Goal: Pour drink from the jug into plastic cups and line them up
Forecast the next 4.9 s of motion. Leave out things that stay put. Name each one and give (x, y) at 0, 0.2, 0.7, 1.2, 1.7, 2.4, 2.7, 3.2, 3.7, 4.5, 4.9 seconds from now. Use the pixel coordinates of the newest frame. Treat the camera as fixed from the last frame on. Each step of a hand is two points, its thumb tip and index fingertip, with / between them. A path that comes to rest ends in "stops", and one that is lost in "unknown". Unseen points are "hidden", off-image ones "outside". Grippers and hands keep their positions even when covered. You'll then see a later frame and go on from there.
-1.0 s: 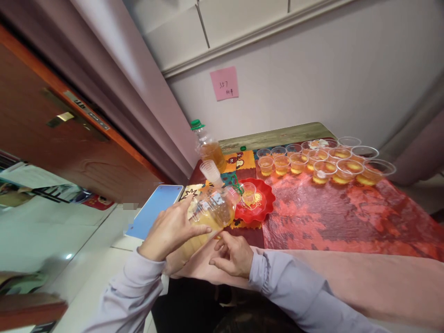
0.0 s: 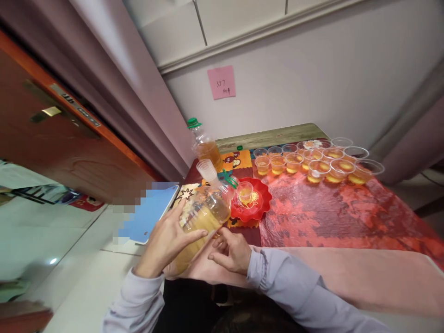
open clear jug with green handle: (200, 222) (199, 223) (189, 232) stops
clear plastic cup: (245, 193) (245, 193) (245, 193) (243, 193) (244, 190) (294, 171) (296, 171) stops
clear plastic cup: hidden hidden hidden hidden hidden hidden hidden hidden (205, 171) (218, 157) (245, 193)
left hand: (205, 229)/(187, 198) (201, 234)/(178, 206) (190, 243)/(163, 222) (192, 245)/(163, 225) (191, 244)/(163, 224) (189, 244)/(161, 224) (188, 244)/(160, 224) (188, 245)/(162, 227) (189, 252)/(159, 233) (187, 256)/(160, 236) (192, 255)/(164, 232)
right hand: (207, 261)/(215, 243) (208, 257)/(213, 234) (219, 241)/(219, 225) (240, 198)/(248, 178) (238, 193)/(245, 181) (287, 172)/(297, 165) (289, 172)/(300, 164) (283, 169)/(293, 156) (207, 173)/(204, 169) (218, 166)/(221, 167) (246, 197)/(248, 198)

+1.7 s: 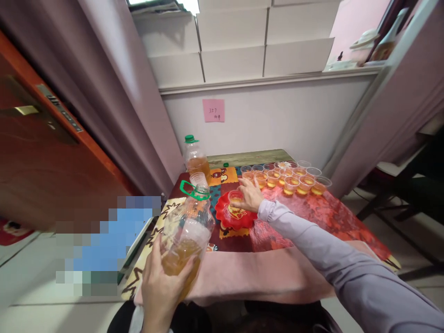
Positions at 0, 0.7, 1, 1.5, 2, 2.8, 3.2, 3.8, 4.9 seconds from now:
open clear jug with green handle: (187, 240) (185, 241) (182, 242) (184, 242) (185, 242) (184, 244) (184, 241) (191, 231) (194, 225)
clear plastic cup: (236, 201) (275, 185) stops
clear plastic cup: hidden hidden hidden hidden (199, 183) (216, 169) (236, 205) stops
left hand: (191, 252)/(158, 234) (190, 251)/(156, 235) (188, 252)/(154, 236) (187, 254)/(155, 239) (187, 262)/(153, 245) (185, 267)/(153, 248) (191, 264)/(157, 244) (191, 242)/(171, 223) (197, 232)/(187, 206)
right hand: (231, 204)/(236, 192) (270, 186)/(276, 180) (271, 186)/(279, 179) (267, 182)/(274, 173) (202, 185)/(198, 182) (217, 177)/(218, 178) (238, 208)/(239, 209) (236, 238)/(233, 244) (236, 253)/(234, 260)

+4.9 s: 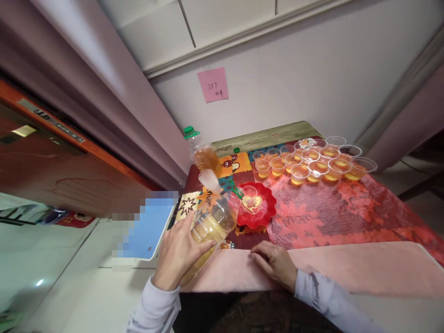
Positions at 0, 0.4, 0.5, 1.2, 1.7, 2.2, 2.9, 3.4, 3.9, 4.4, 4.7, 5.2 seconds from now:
open clear jug with green handle: (207, 231) (208, 228) (209, 227) (210, 222) (209, 221) (208, 222) (208, 221) (209, 227) (203, 239) (199, 240) stops
clear plastic cup: (250, 198) (250, 198) (250, 198) (250, 198) (250, 198) (250, 198) (250, 198) (250, 198) (250, 198) (249, 198) (250, 192) (283, 178)
left hand: (211, 239)/(198, 210) (210, 236)/(198, 207) (210, 236)/(197, 208) (211, 234)/(198, 207) (209, 234)/(197, 206) (208, 234)/(196, 206) (209, 233)/(195, 203) (210, 239)/(192, 212) (206, 255)/(177, 236) (207, 259)/(174, 240) (206, 258)/(173, 239) (204, 257)/(172, 238)
right hand: (254, 253)/(252, 258) (254, 254)/(252, 258) (255, 254)/(252, 258) (254, 253)/(252, 257) (254, 253)/(252, 257) (254, 253)/(252, 257) (254, 253)/(252, 257) (253, 253)/(252, 258) (261, 236)/(258, 238) (244, 202)/(251, 187) (244, 195)/(253, 183) (276, 181)/(284, 172)

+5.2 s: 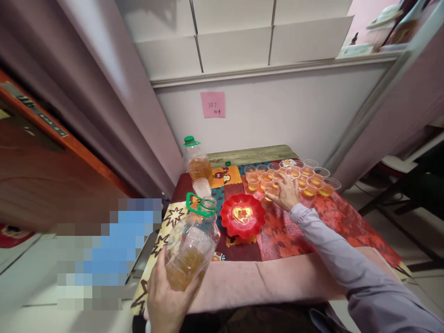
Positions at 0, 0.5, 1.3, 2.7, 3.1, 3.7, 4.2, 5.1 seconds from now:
open clear jug with green handle: (191, 247) (191, 250) (192, 253) (193, 248) (198, 243) (208, 231) (210, 226) (207, 226)
clear plastic cup: hidden hidden (201, 189) (242, 211) stops
left hand: (198, 267)/(163, 247) (195, 270)/(160, 251) (198, 274)/(159, 257) (197, 267)/(164, 247) (200, 255)/(178, 226) (207, 245)/(195, 213) (208, 240)/(199, 209) (205, 239)/(194, 208)
right hand: (266, 193)/(273, 186) (264, 192)/(273, 180) (203, 193)/(200, 195) (247, 214)/(243, 214) (260, 217)/(258, 206) (269, 220)/(269, 211) stops

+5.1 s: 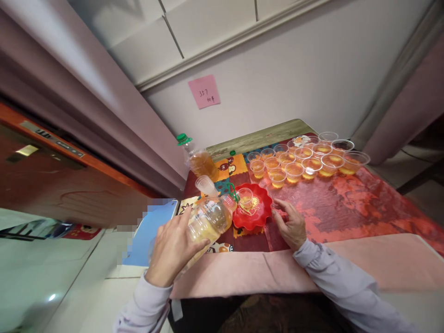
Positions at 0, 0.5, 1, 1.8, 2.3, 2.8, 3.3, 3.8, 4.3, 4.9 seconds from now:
open clear jug with green handle: (206, 223) (207, 222) (206, 223) (200, 244) (196, 247) stops
clear plastic cup: (246, 199) (246, 199) (246, 199) (246, 199) (245, 198) (245, 198) (258, 173) (262, 177) (261, 179) (259, 179)
left hand: (204, 237)/(192, 207) (204, 236)/(193, 207) (204, 237)/(191, 209) (202, 261)/(174, 244) (204, 266)/(168, 250) (205, 263)/(169, 249) stops
right hand: (274, 210)/(273, 201) (274, 210)/(273, 201) (274, 210)/(274, 201) (246, 207)/(249, 189) (237, 205)/(243, 188) (240, 204)/(245, 191) (252, 178)/(257, 166) (257, 182)/(263, 170) (257, 183)/(263, 171) (254, 180)/(261, 168)

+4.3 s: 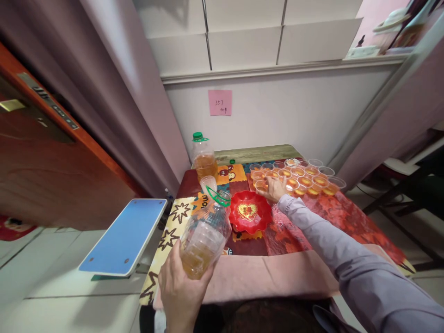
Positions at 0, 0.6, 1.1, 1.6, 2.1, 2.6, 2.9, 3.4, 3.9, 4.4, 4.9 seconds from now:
open clear jug with green handle: (206, 240) (205, 238) (206, 242) (205, 241) (204, 242) (206, 241) (209, 235) (212, 241) (214, 238) (219, 226) (219, 224)
clear plastic cup: hidden hidden (209, 186) (210, 185) (212, 170) (247, 209) stops
left hand: (212, 257)/(177, 239) (213, 258)/(177, 240) (212, 261)/(175, 245) (210, 260)/(174, 243) (210, 262)/(174, 245) (212, 260)/(177, 243) (213, 257)/(181, 236) (212, 254)/(189, 227) (216, 248)/(200, 218) (219, 242)/(206, 211) (219, 241)/(207, 208)
right hand: (257, 191)/(263, 182) (256, 187)/(263, 178) (214, 188)/(209, 184) (211, 187)/(207, 187) (217, 174)/(214, 175) (251, 212)/(249, 209) (252, 215)/(256, 200) (256, 211)/(258, 200) (258, 210)/(260, 202) (265, 205)/(265, 198) (266, 204)/(265, 198)

